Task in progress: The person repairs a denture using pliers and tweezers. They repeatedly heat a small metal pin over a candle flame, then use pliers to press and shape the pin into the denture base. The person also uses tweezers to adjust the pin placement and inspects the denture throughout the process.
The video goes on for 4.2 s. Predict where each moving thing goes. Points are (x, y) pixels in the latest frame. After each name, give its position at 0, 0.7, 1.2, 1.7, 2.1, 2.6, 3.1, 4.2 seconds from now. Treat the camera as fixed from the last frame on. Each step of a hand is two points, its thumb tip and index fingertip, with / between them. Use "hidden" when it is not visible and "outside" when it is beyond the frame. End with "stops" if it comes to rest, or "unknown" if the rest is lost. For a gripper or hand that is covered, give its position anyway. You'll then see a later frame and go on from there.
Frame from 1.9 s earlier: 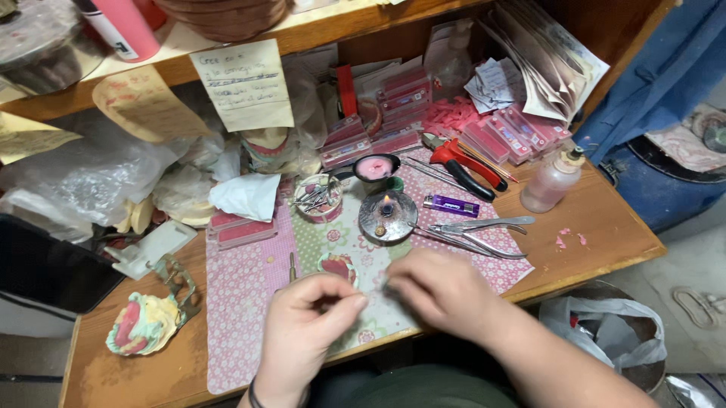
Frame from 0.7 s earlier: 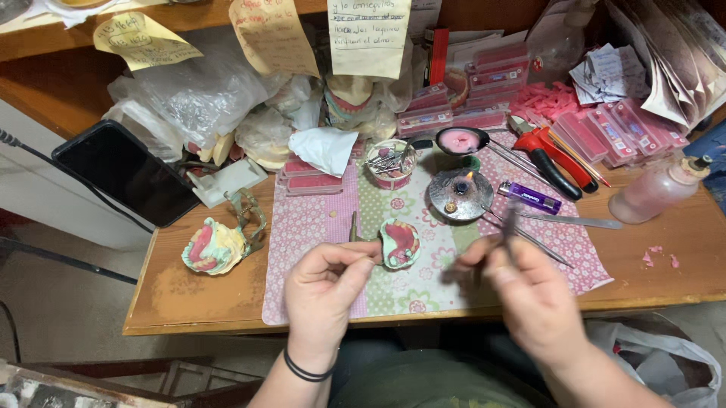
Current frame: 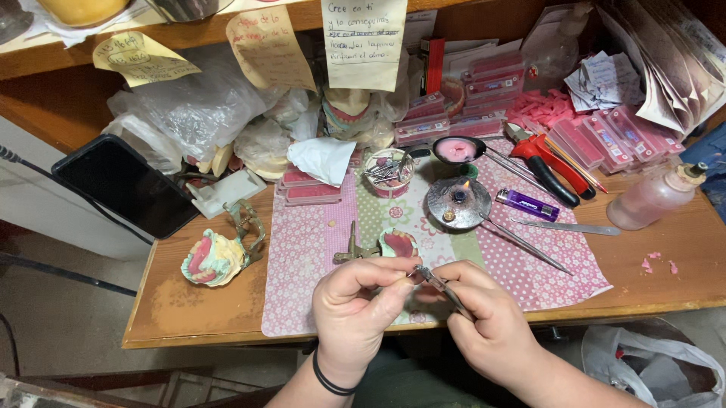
silver metal pliers: (444, 289) (447, 288) (454, 291) (458, 296) (456, 297) (456, 293) (455, 294) (464, 270)
small metal wire pin: (412, 275) (415, 275) (428, 282) (438, 292) (438, 291) (438, 289) (438, 289) (428, 276)
left hand: (407, 285)/(401, 283) (411, 283)/(405, 280) (424, 284)/(423, 278) (433, 296)/(432, 292) (434, 294)/(433, 292) (435, 292)/(432, 291) (436, 291)/(433, 290) (426, 284)/(421, 279)
right hand: (455, 306)/(419, 298) (458, 299)/(426, 303) (466, 297)/(445, 314) (452, 293)/(438, 312) (458, 296)/(443, 316) (455, 289)/(444, 296) (457, 289)/(448, 305) (454, 287)/(432, 276)

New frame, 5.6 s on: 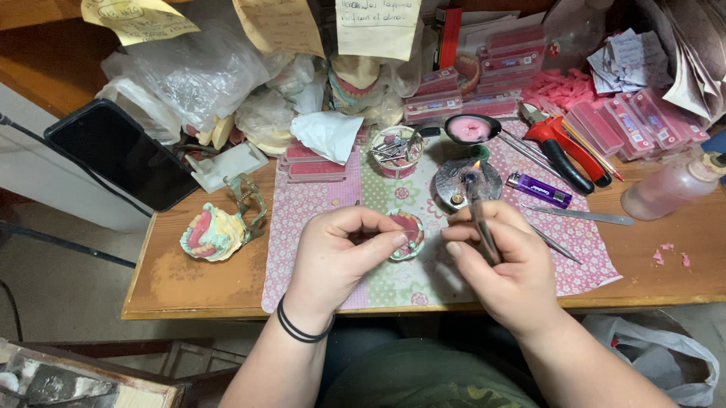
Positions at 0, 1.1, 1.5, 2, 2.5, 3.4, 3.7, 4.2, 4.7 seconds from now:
silver metal pliers: (480, 221) (443, 256) (441, 260) (439, 260) (439, 261) (438, 270) (440, 278) (440, 272) (444, 273)
small metal wire pin: hidden (409, 237) (412, 235) (411, 235) (412, 237) (410, 249) (411, 257) stops
left hand: (406, 237)/(402, 228) (400, 242)/(396, 240) (408, 245)/(400, 242) (408, 246)/(401, 244) (410, 249)/(402, 244) (412, 259)/(416, 250) (413, 266)/(416, 261) (408, 263)/(410, 256) (409, 267)/(404, 268)
right hand: (453, 244)/(450, 234) (467, 308)/(411, 273) (468, 310)/(414, 272) (462, 298)/(419, 281) (462, 292)/(430, 289) (466, 301)/(443, 308) (466, 309)/(455, 327) (467, 299)/(450, 314) (485, 293)/(459, 306)

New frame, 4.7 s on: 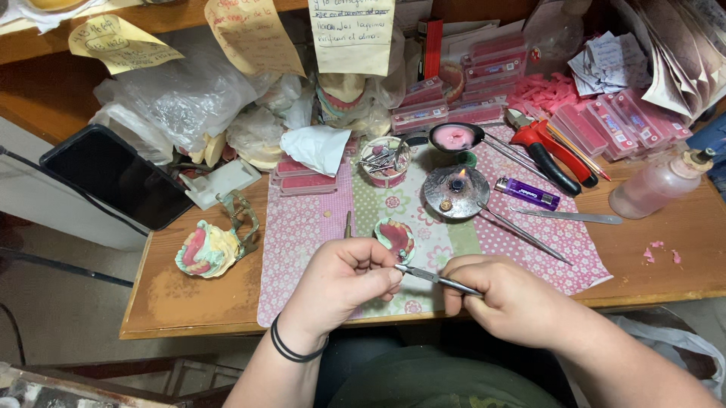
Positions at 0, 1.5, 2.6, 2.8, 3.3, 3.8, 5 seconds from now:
silver metal pliers: (437, 280) (521, 252) stops
small metal wire pin: (398, 267) (420, 267) (407, 251) (402, 253) hidden hidden (399, 250)
left hand: (401, 276)/(395, 277) (413, 268)/(414, 262) (399, 250)/(400, 246) (390, 249)/(394, 247) (391, 277)/(376, 249) (393, 273)/(383, 253) (393, 272)/(384, 255)
right hand: (477, 299)/(452, 313) (449, 277)/(448, 250) (413, 242)/(416, 232) (413, 248)/(404, 242) (404, 256)/(403, 255) (388, 260)/(393, 259) (409, 252)/(401, 245)

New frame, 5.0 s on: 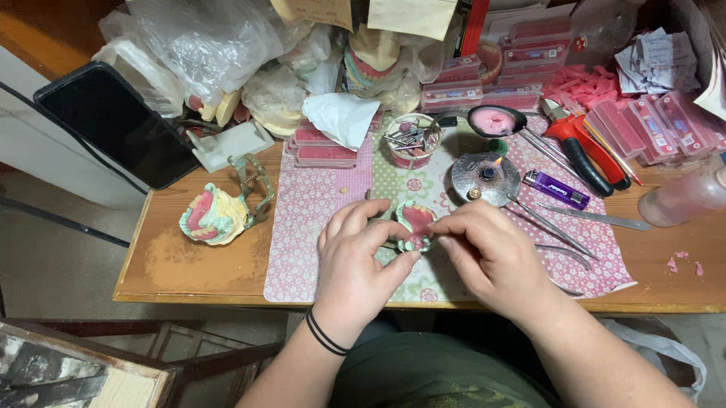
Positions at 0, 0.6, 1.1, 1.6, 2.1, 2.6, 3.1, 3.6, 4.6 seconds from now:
small metal wire pin: (428, 237) (419, 251) (415, 249) (413, 249) (415, 250) stops
right hand: (437, 239)/(430, 231) (424, 257)/(404, 235) (424, 251)/(409, 238) (425, 256)/(412, 239) (424, 257)/(413, 240) (425, 257)/(413, 240) (426, 256)/(415, 238) stops

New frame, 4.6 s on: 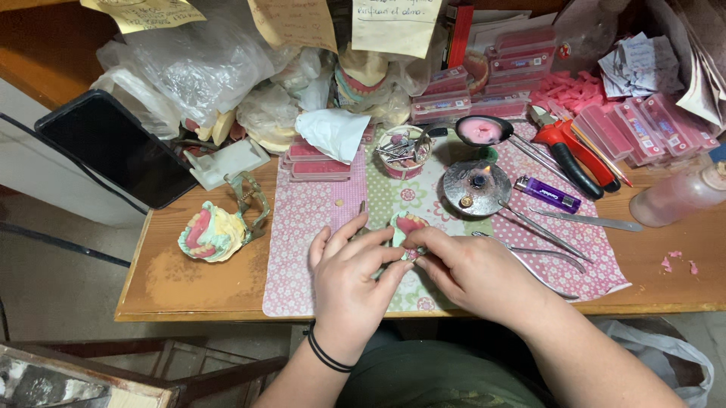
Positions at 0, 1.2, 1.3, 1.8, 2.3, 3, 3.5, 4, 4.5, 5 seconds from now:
silver metal pliers: (517, 253) (517, 253) (517, 253) (517, 253) (509, 259) (524, 274) (467, 262) (466, 263) (466, 269) (473, 287)
small metal wire pin: (412, 256) (440, 243) (442, 245) (441, 268) (430, 265) (433, 263) (433, 260) (432, 260) (433, 264) (435, 277)
left hand: (409, 262)/(403, 259) (416, 246)/(409, 248) (413, 251)/(417, 245) (436, 279)/(425, 287) (429, 271)/(423, 280) (432, 266)/(425, 273) (433, 267)/(427, 278) (432, 268)/(425, 279) (432, 274)/(424, 282) (439, 285)/(428, 296)
right hand: (420, 264)/(411, 245) (452, 244)/(454, 248) (453, 249)/(453, 250) (462, 272)/(449, 267) (539, 287)/(553, 289) (532, 282)/(528, 287) (511, 263)/(491, 266) (515, 267)/(499, 272) (522, 279)/(505, 280) (526, 307)/(503, 324)

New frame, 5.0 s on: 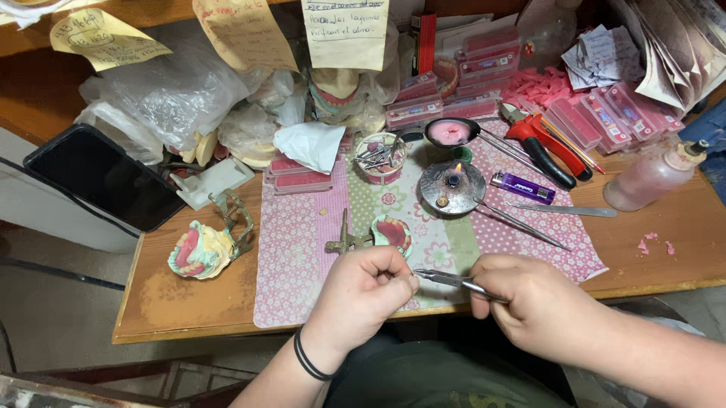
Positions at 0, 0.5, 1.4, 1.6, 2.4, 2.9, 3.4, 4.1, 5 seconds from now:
silver metal pliers: (457, 282) (465, 294) (461, 281) (458, 281) (440, 234) (451, 241) (443, 268) stops
small metal wire pin: (414, 274) (420, 281) (420, 255) (417, 257) (431, 276) (410, 266) (411, 252) (411, 247) (413, 244)
left hand: (417, 282)/(406, 293) (419, 290)/(409, 298) (414, 264)/(415, 259) (407, 257)/(410, 257) (425, 274)/(423, 275) (404, 261)/(404, 260) (400, 257)/(406, 256) (412, 257)/(405, 252) (417, 255)/(415, 257)
right hand: (503, 297)/(482, 315) (517, 321)/(499, 337) (477, 322)/(489, 325) (486, 329)/(479, 332) (431, 269)/(445, 288) (442, 278)/(431, 274) (479, 312)/(428, 300) (470, 298)/(444, 304) (471, 299)/(446, 303)

